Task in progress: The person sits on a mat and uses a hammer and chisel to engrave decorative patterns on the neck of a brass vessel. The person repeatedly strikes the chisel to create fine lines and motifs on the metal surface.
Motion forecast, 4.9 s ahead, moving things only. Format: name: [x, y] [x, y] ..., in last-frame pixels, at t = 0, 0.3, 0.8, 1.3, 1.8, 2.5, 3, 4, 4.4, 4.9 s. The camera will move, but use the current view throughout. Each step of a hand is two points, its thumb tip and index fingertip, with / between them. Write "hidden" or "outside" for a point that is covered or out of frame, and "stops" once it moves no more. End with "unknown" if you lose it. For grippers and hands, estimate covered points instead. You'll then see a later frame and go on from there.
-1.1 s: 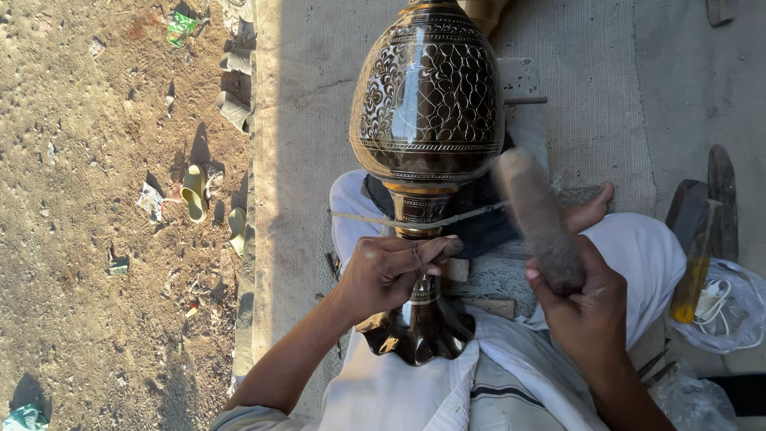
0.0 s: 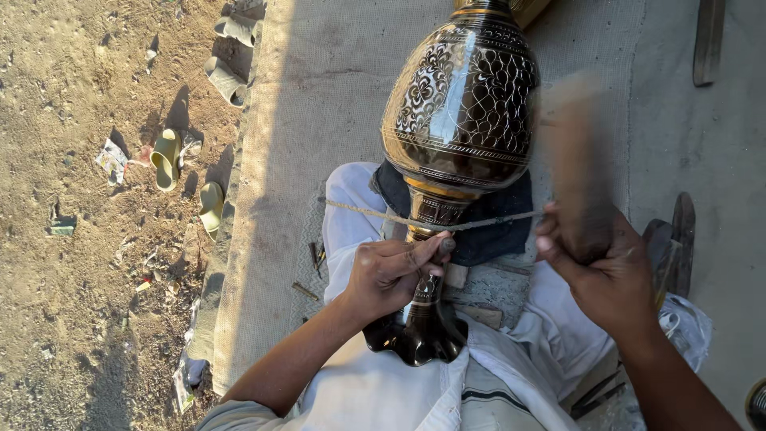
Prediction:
wooden mallet stick: [582, 170] [521, 204] [471, 236] [473, 227] [476, 228] [510, 196] [530, 196] [569, 176] [481, 211] [481, 218]
small metal chisel: [445, 247] [445, 246] [439, 256] [441, 250] [444, 248] [453, 239] [456, 239] [463, 237] [460, 239] [454, 242]
left hand: [437, 266]/[447, 236] [432, 267]/[445, 238] [427, 264]/[446, 236] [432, 264]/[449, 234] [420, 261]/[448, 240] [424, 260]/[449, 229] [420, 259]/[451, 227] [420, 260]/[460, 226] [422, 263]/[459, 234] [423, 258]/[464, 224]
right hand: [543, 240]/[548, 207] [553, 252]/[541, 219] [542, 250]/[537, 223] [529, 244]/[533, 221] [538, 249]/[536, 225] [527, 229]/[537, 210] [526, 233]/[538, 217] [532, 228]/[539, 208] [538, 232]/[539, 213] [533, 236]/[533, 215]

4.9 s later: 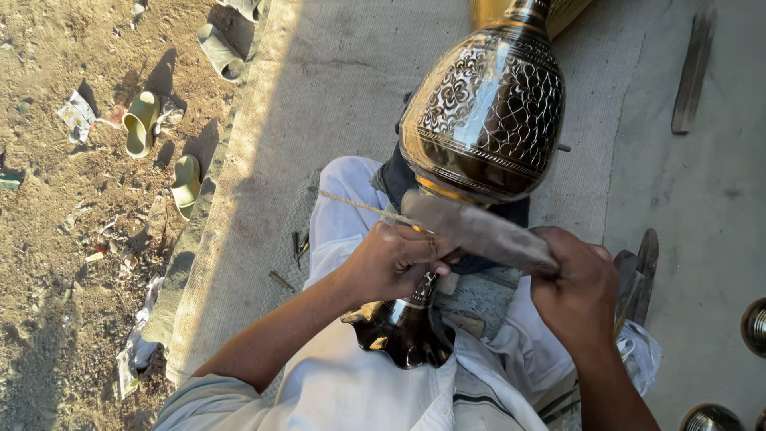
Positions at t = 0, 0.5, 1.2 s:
wooden mallet stick: [481, 232] [499, 230] [509, 237]
right hand: [529, 256]/[533, 236] [531, 266]/[537, 245] [537, 269]/[553, 247]

